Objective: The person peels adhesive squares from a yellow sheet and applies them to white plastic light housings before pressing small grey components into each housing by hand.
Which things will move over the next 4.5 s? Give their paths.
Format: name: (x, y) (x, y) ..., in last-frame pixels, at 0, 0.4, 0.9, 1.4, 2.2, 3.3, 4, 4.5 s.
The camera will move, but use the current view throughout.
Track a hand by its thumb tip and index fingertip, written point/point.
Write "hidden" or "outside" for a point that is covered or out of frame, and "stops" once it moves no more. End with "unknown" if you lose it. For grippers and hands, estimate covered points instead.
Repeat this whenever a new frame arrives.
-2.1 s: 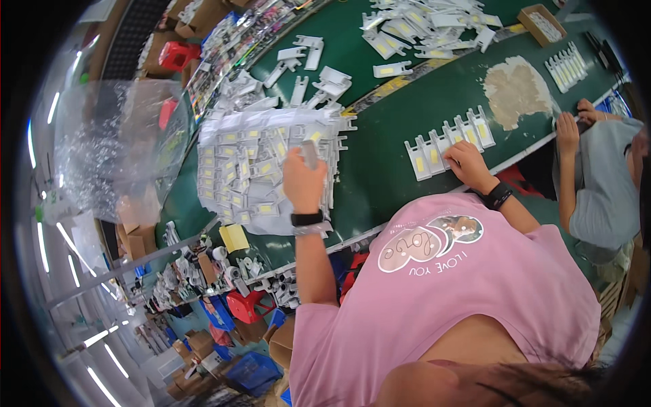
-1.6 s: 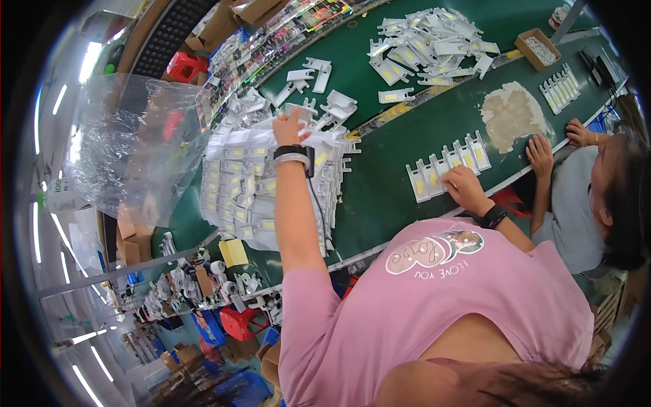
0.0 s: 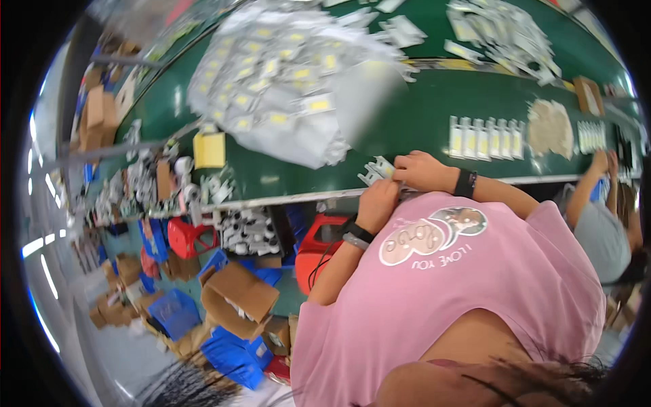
white light housing with yellow patch: (387, 169) (430, 143) (436, 143) (438, 143) (445, 142) hidden hidden hidden
white light housing with yellow patch: (373, 179) (406, 142) (414, 145) (426, 147) (431, 146) hidden hidden hidden
white light housing with yellow patch: hidden (314, 106) (314, 106) (314, 106) (314, 103) (385, 153) stops
white light housing with yellow patch: hidden (368, 69) (368, 69) (368, 69) (374, 68) (404, 100) (426, 138) (447, 140)
white light housing with yellow patch: hidden hidden hidden hidden hidden (396, 80) (399, 94) (407, 92)
left hand: (396, 194)/(395, 188) (419, 164)/(423, 157) (416, 168)/(417, 151) (428, 169)/(428, 145) (338, 117)/(334, 112) (388, 168)/(388, 162) (421, 166)/(427, 156) (384, 169)/(378, 148)
right hand: (404, 181)/(399, 178) (440, 160)/(437, 154) (436, 165)/(441, 159) (441, 164)/(445, 160) (389, 69)/(384, 63) (406, 92)/(404, 82) (412, 112)/(415, 107) (419, 95)/(421, 98)

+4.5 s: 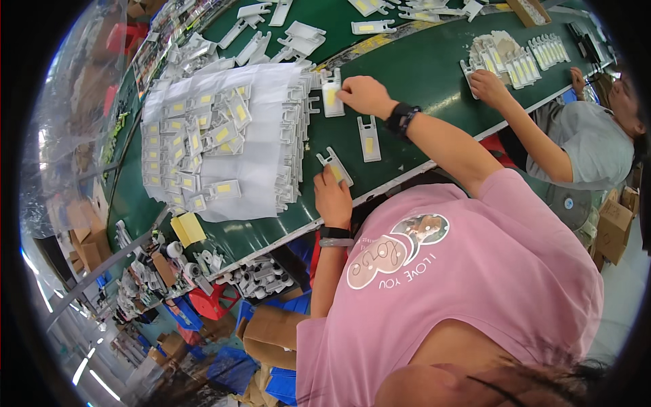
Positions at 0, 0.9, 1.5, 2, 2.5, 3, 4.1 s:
white light housing with yellow patch: (224, 189) (222, 189) (270, 174) (358, 151) (360, 148) (361, 148) (367, 148)
white light housing with yellow patch: (335, 170) (379, 144) stops
white light housing with yellow patch: (332, 97) hidden hidden (405, 121) stops
white light housing with yellow patch: hidden (219, 135) (236, 119) (420, 104) (430, 100) (432, 100) hidden
left hand: (343, 182)/(328, 164) (243, 186)/(229, 182) (294, 191)/(288, 184) (366, 175)/(367, 169) (379, 166)/(369, 152) (381, 166)/(372, 147) (254, 161)/(243, 152)
right hand: (345, 93)/(349, 94) (301, 122)/(295, 113) (263, 130)/(258, 127) (435, 124)/(434, 121) (441, 124)/(438, 121) (434, 128)/(431, 121) (416, 113)/(407, 101)

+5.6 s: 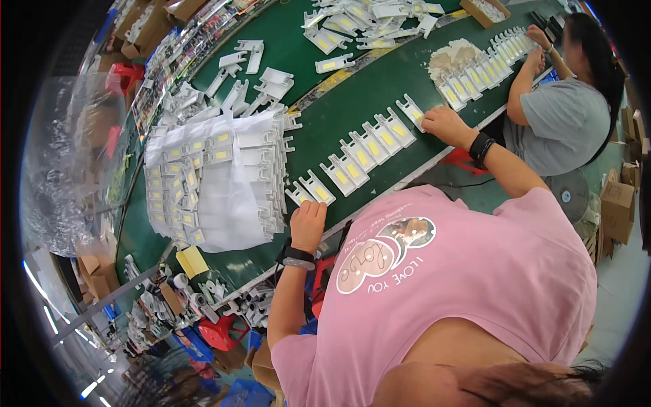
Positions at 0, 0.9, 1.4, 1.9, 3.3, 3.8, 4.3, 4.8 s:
white light housing with yellow patch: (301, 198) (317, 198) (318, 196) (318, 196) (318, 196) (310, 200) (320, 189) (322, 187)
white light housing with yellow patch: (318, 190) (329, 189) (331, 188) (331, 188) (331, 188) (331, 188) (336, 180) (337, 179)
white light housing with yellow patch: hidden (219, 157) (218, 152) hidden (425, 116) (426, 116) (432, 111) (435, 113)
white light housing with yellow patch: hidden (220, 140) (220, 139) (229, 125) (435, 108) (438, 109) (443, 104) (446, 106)
left hand: (324, 213)/(324, 206) (326, 203)/(306, 191) (231, 151)/(228, 150) (229, 160)/(228, 159) (412, 138)/(408, 122) (303, 200)/(294, 205) (310, 188)/(302, 191) (306, 215)/(297, 216)
right hand: (427, 128)/(426, 127) (427, 126)/(418, 113) (232, 138)/(235, 134) (239, 131)/(239, 130) (447, 123)/(444, 120) (445, 128)/(441, 118) (453, 123)/(447, 116) (459, 184)/(460, 182)

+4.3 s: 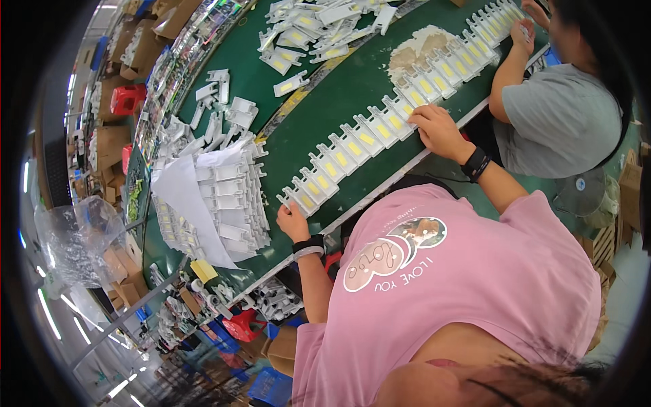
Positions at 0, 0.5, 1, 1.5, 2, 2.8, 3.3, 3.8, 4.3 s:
red plastic stool: (305, 286) (305, 286) (305, 286) (441, 238) (447, 234) hidden hidden hidden hidden
left hand: (292, 203)/(287, 205) (292, 227)/(285, 227) (312, 250)/(313, 253) (312, 242)/(309, 252) (309, 244)/(305, 255) (319, 248)/(314, 262) (323, 240)/(317, 256) (320, 240)/(317, 249) (336, 251)/(335, 261)
right hand: (422, 129)/(413, 123) (439, 191)/(440, 189) (489, 343)/(492, 343) (432, 259)/(431, 245) (427, 234)/(427, 226) (446, 256)/(445, 249) (419, 186)/(417, 180) (438, 195)/(445, 202) (462, 221)/(470, 229)

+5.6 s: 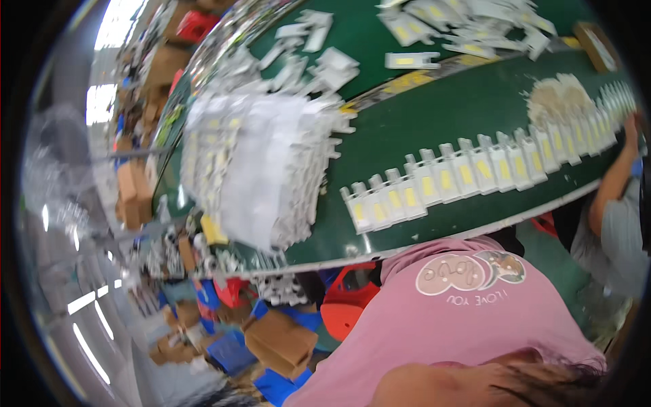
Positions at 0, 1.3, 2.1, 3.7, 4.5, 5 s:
handful of small grey components: hidden hidden (582, 35) outside (420, 220) (438, 201)
left hand: (301, 334)/(310, 339) (372, 230)/(378, 233) (367, 222)/(369, 217) unknown
right hand: (534, 243)/(537, 240) (582, 22)/(587, 25) (565, 20)/(570, 33) outside/(532, 1) (399, 220)/(406, 212) (445, 182)/(437, 182)

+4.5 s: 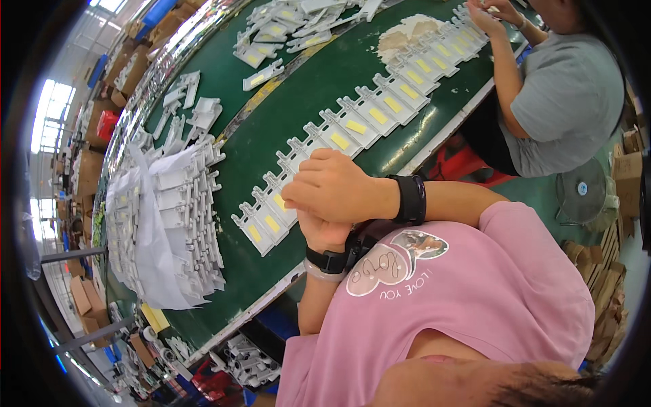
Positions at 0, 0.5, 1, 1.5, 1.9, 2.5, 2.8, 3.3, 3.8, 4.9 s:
handful of small grey components: (320, 198) (333, 171) (330, 176) (335, 176) (344, 181) (340, 182) (341, 183) (341, 183) (340, 187) (342, 189)
left hand: (298, 178)/(315, 155) (312, 157)/(319, 144) (310, 158)/(328, 133) (317, 160)/(333, 139) (340, 159)/(354, 144) (337, 160)/(350, 147) (337, 160)/(350, 148) (335, 160)/(348, 149) (335, 164)/(347, 152) (336, 167)/(349, 155)
right hand: (295, 205)/(299, 193) (312, 130)/(306, 134) (349, 182)/(346, 174) (372, 160)/(365, 154) (401, 80)/(401, 76) (421, 76)/(417, 73) (419, 79)/(421, 77) (418, 74)/(420, 70) (419, 84)/(416, 78) (398, 81)/(401, 77)

